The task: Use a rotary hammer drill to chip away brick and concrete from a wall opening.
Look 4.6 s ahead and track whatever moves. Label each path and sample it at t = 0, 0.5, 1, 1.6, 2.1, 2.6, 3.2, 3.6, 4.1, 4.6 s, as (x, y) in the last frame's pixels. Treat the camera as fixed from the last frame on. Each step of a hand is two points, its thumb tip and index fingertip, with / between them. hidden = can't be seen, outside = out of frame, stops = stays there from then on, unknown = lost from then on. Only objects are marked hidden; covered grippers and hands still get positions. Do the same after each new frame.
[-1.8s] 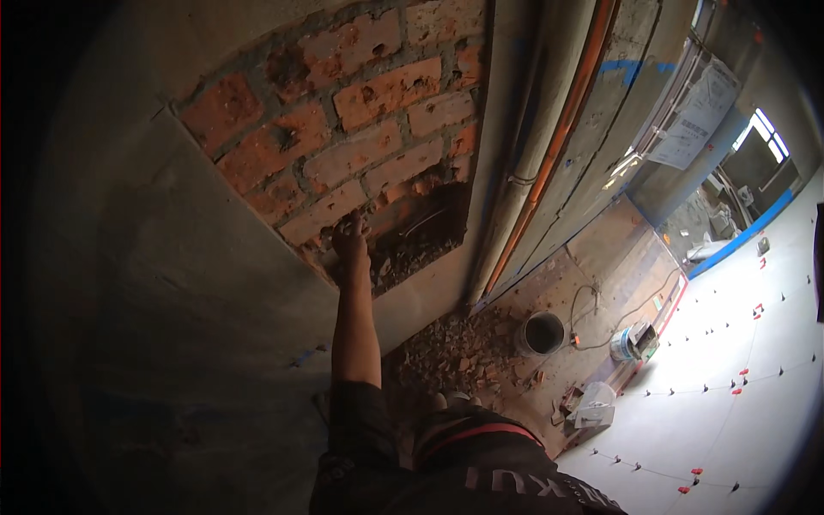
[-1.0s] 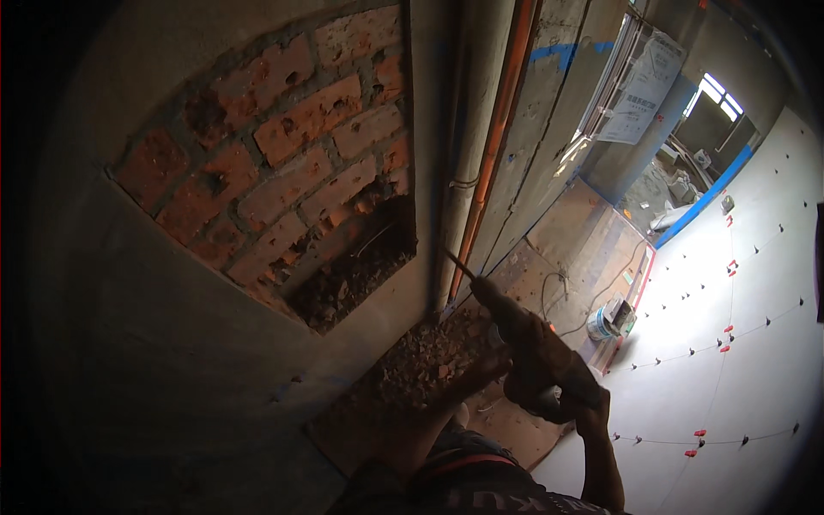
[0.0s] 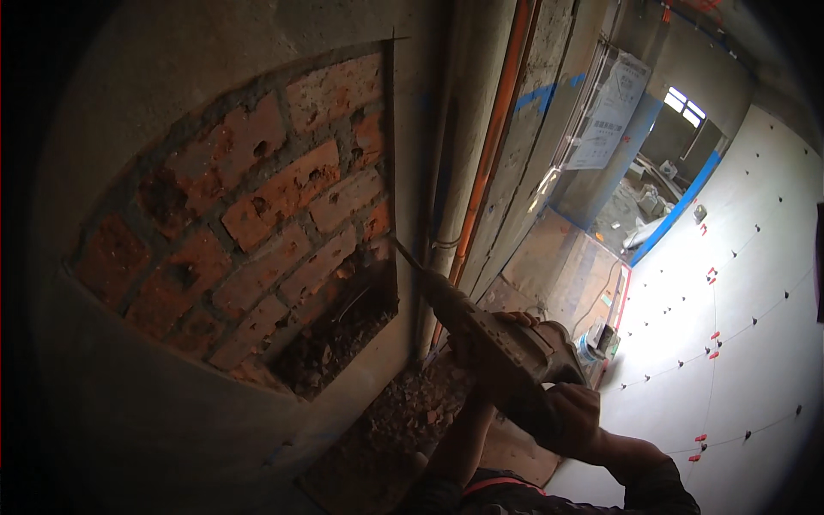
rotary hammer drill: (505, 360) (531, 328) (522, 318) (436, 407) (471, 403) (476, 395) (492, 356) (517, 314) (514, 241) (494, 229)
left hand: (482, 337)/(511, 318) (469, 302)/(491, 288) (483, 288)/(497, 283) (415, 379)/(427, 373) (442, 385)/(456, 374) (439, 355)/(458, 353) (454, 326)/(471, 322) (464, 276)/(492, 270) (442, 215)/(487, 202) (418, 207)/(458, 178)
right hand: (533, 413)/(547, 406) (554, 363)/(565, 350) (557, 337)/(559, 332) (442, 458)/(445, 441) (491, 461)/(496, 449) (479, 438)/(485, 428) (515, 397)/(518, 392) (551, 330)/(552, 330) (546, 220)/(534, 209) (520, 199)/(503, 187)

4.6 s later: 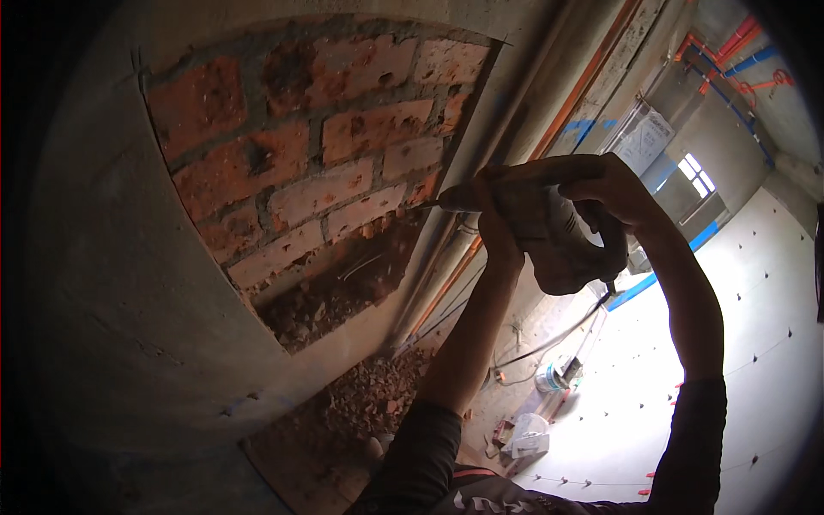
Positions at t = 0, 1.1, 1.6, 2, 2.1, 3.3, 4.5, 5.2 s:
rotary hammer drill: (541, 215) (532, 220) (518, 272) (445, 368) (441, 377) (428, 366) (442, 379) (396, 359)
left hand: (480, 180)/(514, 169) (464, 185)/(501, 166) (474, 228)/(508, 217) (418, 327)/(440, 318) (408, 368)/(427, 357) (402, 306)/(444, 339) (418, 317)/(445, 342) (373, 278)/(412, 307)
right hand: (574, 193)/(561, 181) (552, 188)/(547, 183) (553, 270)/(551, 272) (453, 404)/(457, 399) (450, 402)/(451, 399) (417, 435)/(431, 422) (447, 445)/(459, 426) (384, 440)/(396, 415)

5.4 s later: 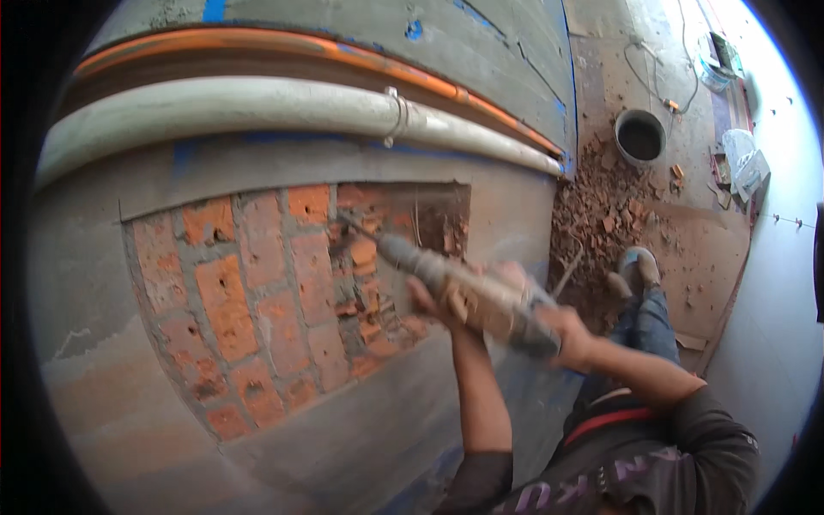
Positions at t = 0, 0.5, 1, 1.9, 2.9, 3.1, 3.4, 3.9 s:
rotary hammer drill: (487, 303) (535, 314) (470, 328) (490, 317) (452, 318) (457, 317) (475, 303) (505, 274)
left hand: (412, 286)/(454, 262) (442, 284)/(500, 266) (399, 274)/(448, 267) (422, 264)/(471, 265) (396, 274)/(448, 276) (394, 273)/(441, 267) (408, 270)/(454, 260) (434, 254)/(476, 237)
right hand: (539, 355)/(533, 332) (580, 377)/(579, 352) (504, 392)/(504, 365) (520, 377)/(515, 352) (487, 382)/(481, 361) (493, 377)/(487, 355) (519, 365)/(510, 341) (544, 321)/(536, 306)

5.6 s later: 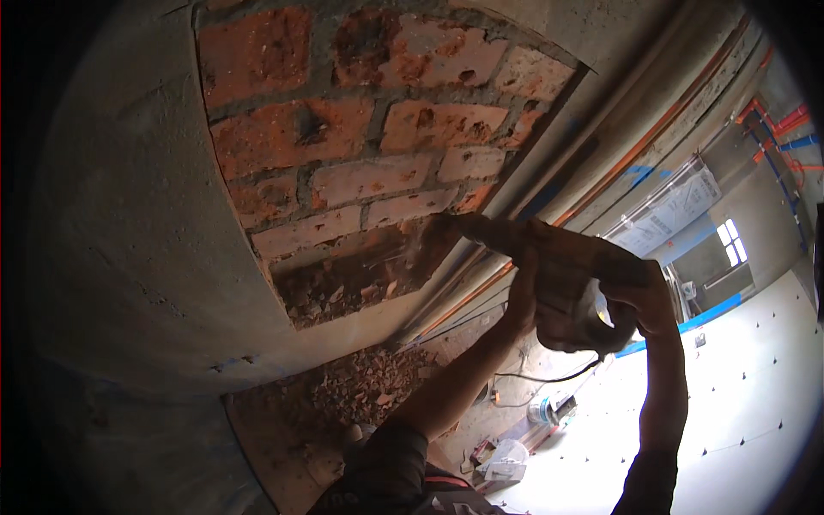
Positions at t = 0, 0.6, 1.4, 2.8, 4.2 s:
rotary hammer drill: (566, 277) (544, 287) (416, 387) (481, 371) (475, 354)
left hand: (513, 247)/(539, 240) (494, 249)/(528, 245) (415, 374)/(407, 372) (457, 335)/(489, 347) (453, 309)/(461, 312)
right hand: (597, 291)/(597, 288) (575, 296)/(575, 297) (429, 421)/(427, 415) (483, 430)/(491, 411) (486, 381)/(485, 372)

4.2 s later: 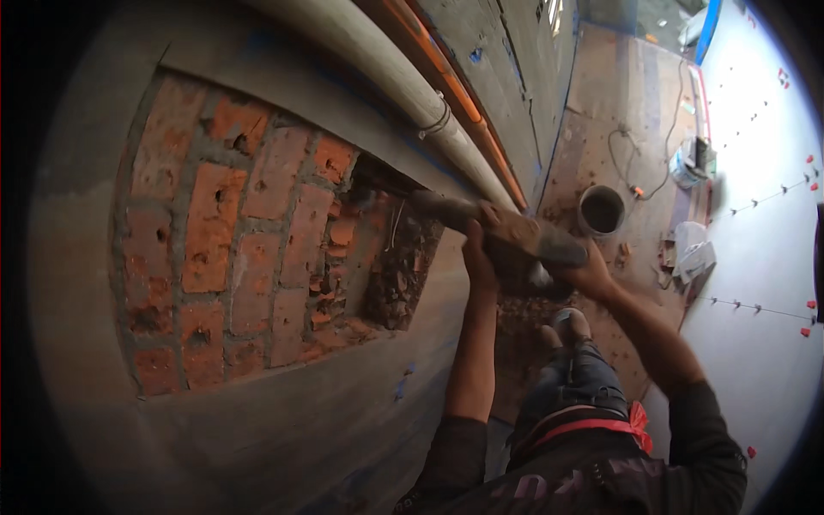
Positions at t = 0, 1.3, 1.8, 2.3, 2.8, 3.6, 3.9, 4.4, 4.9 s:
rotary hammer drill: (518, 242) (524, 318) (481, 266) (475, 195) (461, 257) (452, 281) (465, 296) (453, 304) (460, 290)
left hand: (459, 223)/(477, 208) (480, 312)/(515, 298) (392, 266)/(456, 213) (365, 227)/(413, 157) (401, 238)/(424, 211) (383, 265)/(424, 234) (408, 273)/(437, 259) (401, 280)/(433, 269) (407, 273)/(438, 260)
right hand: (543, 267)/(539, 254) (567, 354)/(566, 338) (548, 311)/(548, 285) (527, 225)/(519, 191) (517, 299)/(518, 276) (505, 322)/(508, 304) (502, 331)/(506, 317) (487, 341)/(490, 324) (495, 332)/(492, 312)

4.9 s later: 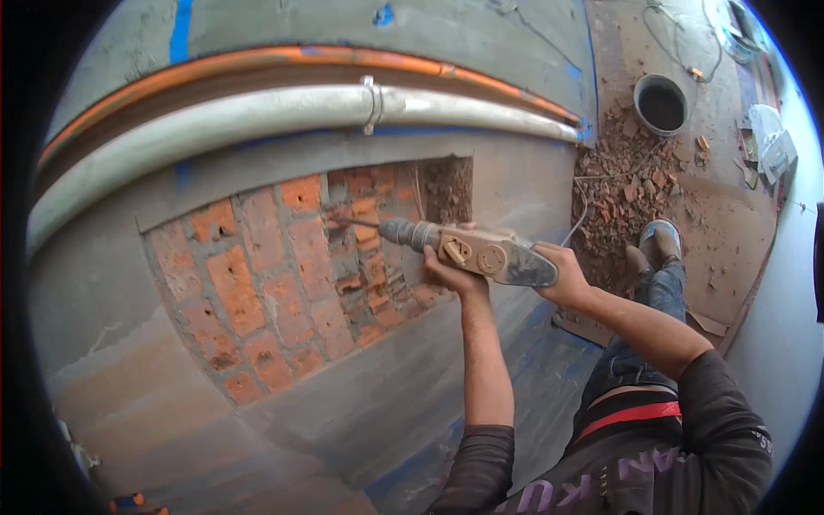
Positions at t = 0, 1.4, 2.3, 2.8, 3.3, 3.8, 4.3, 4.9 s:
rotary hammer drill: (483, 255) (573, 284) (690, 330) (725, 346) (729, 319) (722, 328) (727, 324) (716, 302)
left hand: (425, 251)/(455, 229) (500, 274)/(518, 267) (393, 256)/(398, 247) (445, 246)/(435, 254) (462, 240)/(450, 242) (445, 221)/(441, 225) (453, 232)/(443, 231) (463, 176)/(453, 175)
right hand: (530, 292)/(523, 271) (600, 314)/(603, 298) (731, 334)/(747, 317) (718, 372)/(729, 365) (730, 345)/(740, 333) (729, 353)/(738, 342) (728, 347)/(738, 336) (720, 332)/(732, 324)

